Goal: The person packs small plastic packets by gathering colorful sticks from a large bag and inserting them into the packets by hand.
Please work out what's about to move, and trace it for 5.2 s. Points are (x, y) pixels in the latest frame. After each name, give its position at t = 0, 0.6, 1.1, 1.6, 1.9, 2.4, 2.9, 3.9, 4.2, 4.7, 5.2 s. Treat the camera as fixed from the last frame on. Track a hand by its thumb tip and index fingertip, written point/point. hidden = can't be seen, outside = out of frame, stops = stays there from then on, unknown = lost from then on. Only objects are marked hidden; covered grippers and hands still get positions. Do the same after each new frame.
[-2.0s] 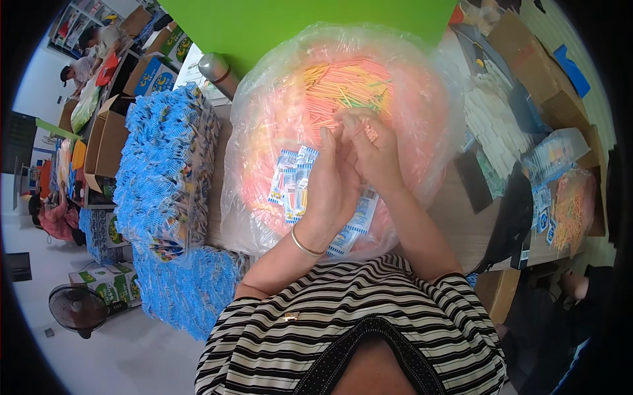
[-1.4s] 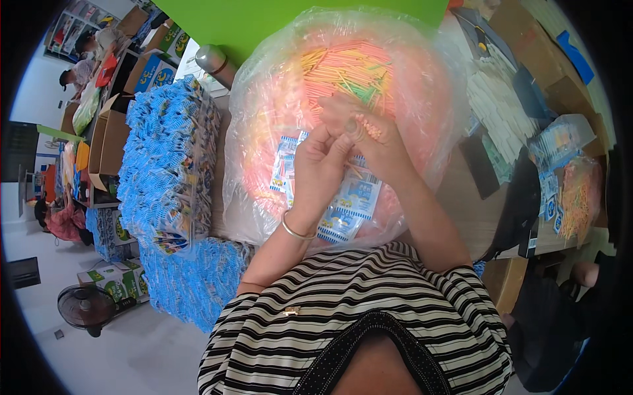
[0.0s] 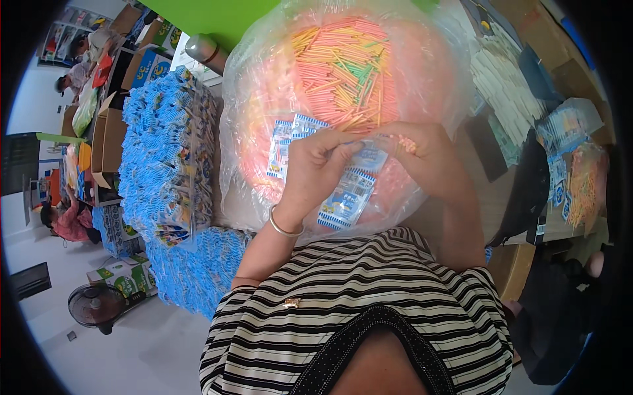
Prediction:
small bunch of pink sticks: (404, 144) (415, 118) (390, 119) (368, 125) (351, 139) (312, 168) (314, 167) (319, 165) hidden hidden hidden
blue and white plastic packet: (364, 157) (361, 156) (362, 163) (356, 149) (347, 137) (305, 167) (319, 155) (320, 164) hidden hidden hidden
small bunch of pink and orange sticks: hidden hidden hidden hidden hidden hidden hidden (330, 62) (346, 69) (360, 89) (341, 77)
left hand: (361, 152)/(359, 146) (358, 143)/(356, 145) (365, 156)/(357, 154) (355, 138)/(360, 128) (334, 131)/(345, 112) (309, 156)/(305, 145) (317, 138)/(310, 129) (312, 65)/(307, 60) (321, 65)/(330, 59) (345, 80)/(360, 76) (336, 85)/(338, 85)
right hand: (385, 140)/(378, 135) (416, 84)/(374, 92) (396, 69)/(349, 89) (350, 118)/(336, 117) (371, 140)/(369, 117) (349, 106)/(351, 92) (311, 65)/(321, 57) (330, 58)/(333, 62) (346, 43)/(347, 52) (337, 78)/(334, 72) (341, 70)/(322, 73)

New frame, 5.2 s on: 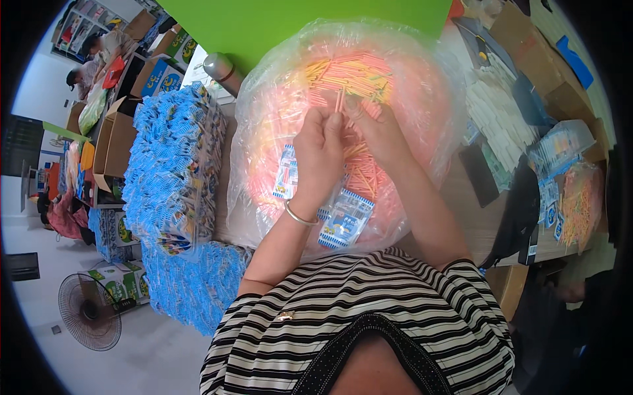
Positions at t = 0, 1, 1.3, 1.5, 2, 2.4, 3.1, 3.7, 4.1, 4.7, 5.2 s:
small bunch of pink and orange sticks: (346, 107) (388, 175) (383, 176) (412, 137) (406, 138) (398, 140) (394, 149) (388, 164) (401, 147) (369, 148) (348, 155)
blue and white plastic packet: (349, 214) (355, 193) (360, 191) (362, 181) (361, 180) (358, 182) (354, 167) (349, 179) (348, 176) (348, 167) (342, 158)
blue and white plastic packet: hidden hidden hidden hidden hidden (358, 196) (349, 185) (345, 195) stops
left hand: (342, 115)/(343, 114) (342, 181)/(337, 171) (357, 175)/(354, 167) (352, 173)/(351, 174) (353, 169)/(351, 171) (355, 174)/(351, 174) (347, 166)/(345, 167) (344, 167)/(344, 165) (345, 177)/(334, 179) (349, 172)/(344, 164) (334, 163)/(343, 145)
right hand: (347, 100)/(330, 102) (392, 177)/(382, 164) (386, 175)/(376, 165) (385, 139)/(374, 136) (385, 121)/(356, 125) (390, 106)/(353, 113) (367, 150)/(359, 142) (361, 164)/(359, 162) (376, 137)/(365, 138) (339, 144)/(325, 144) (355, 165)/(351, 135)

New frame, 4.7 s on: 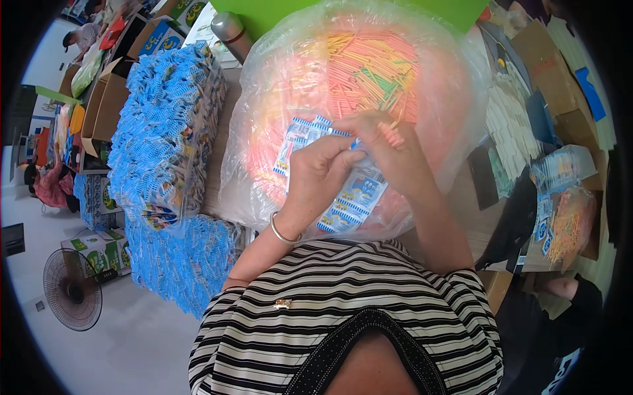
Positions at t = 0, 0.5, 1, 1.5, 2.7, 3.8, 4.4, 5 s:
small bunch of pink and orange sticks: (388, 136) (364, 141) (317, 185) (317, 174) hidden hidden hidden hidden
blue and white plastic packet: (360, 153) (356, 143) (320, 175) (318, 169) (319, 173) hidden hidden hidden
blue and white plastic packet: (364, 188) (364, 188) (364, 188) (364, 188) (380, 158) (372, 155) (381, 128) (381, 128)
stack of filled blue packets: (306, 147) (306, 147) (306, 147) (315, 156) (318, 164) (311, 194) (307, 196) (342, 99)
left hand: (360, 158)/(356, 149) (346, 147)/(357, 129) (319, 177)/(317, 165) (295, 154)/(287, 138) (327, 186)/(301, 136) (312, 214)/(298, 184) (314, 212)/(284, 156) (364, 125)/(306, 65)
right hand: (357, 128)/(340, 125) (371, 153)/(371, 120) (360, 168)/(360, 163) (327, 190)/(330, 171) (337, 196)/(342, 195) (341, 187)/(332, 168) (344, 188)/(332, 166) (381, 87)/(366, 73)

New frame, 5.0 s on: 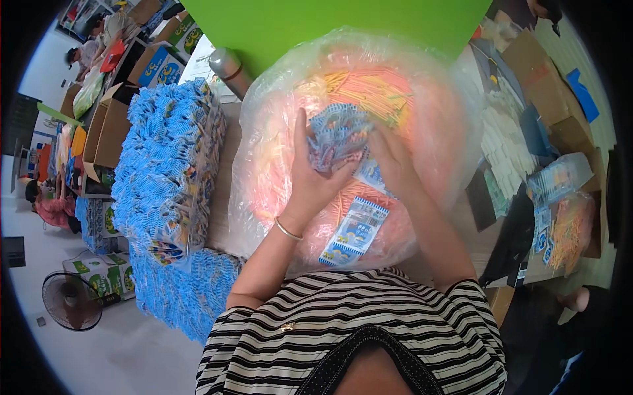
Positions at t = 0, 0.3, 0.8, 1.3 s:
stack of filled blue packets: (338, 139) (347, 154) (339, 141) (343, 136)
left hand: (360, 163)/(302, 107) (362, 175)/(294, 112) (358, 162)/(313, 109) (346, 155)/(333, 117)
right hand: (376, 126)/(361, 110) (386, 115)/(351, 118) (370, 111)/(342, 121) (348, 160)/(347, 93)

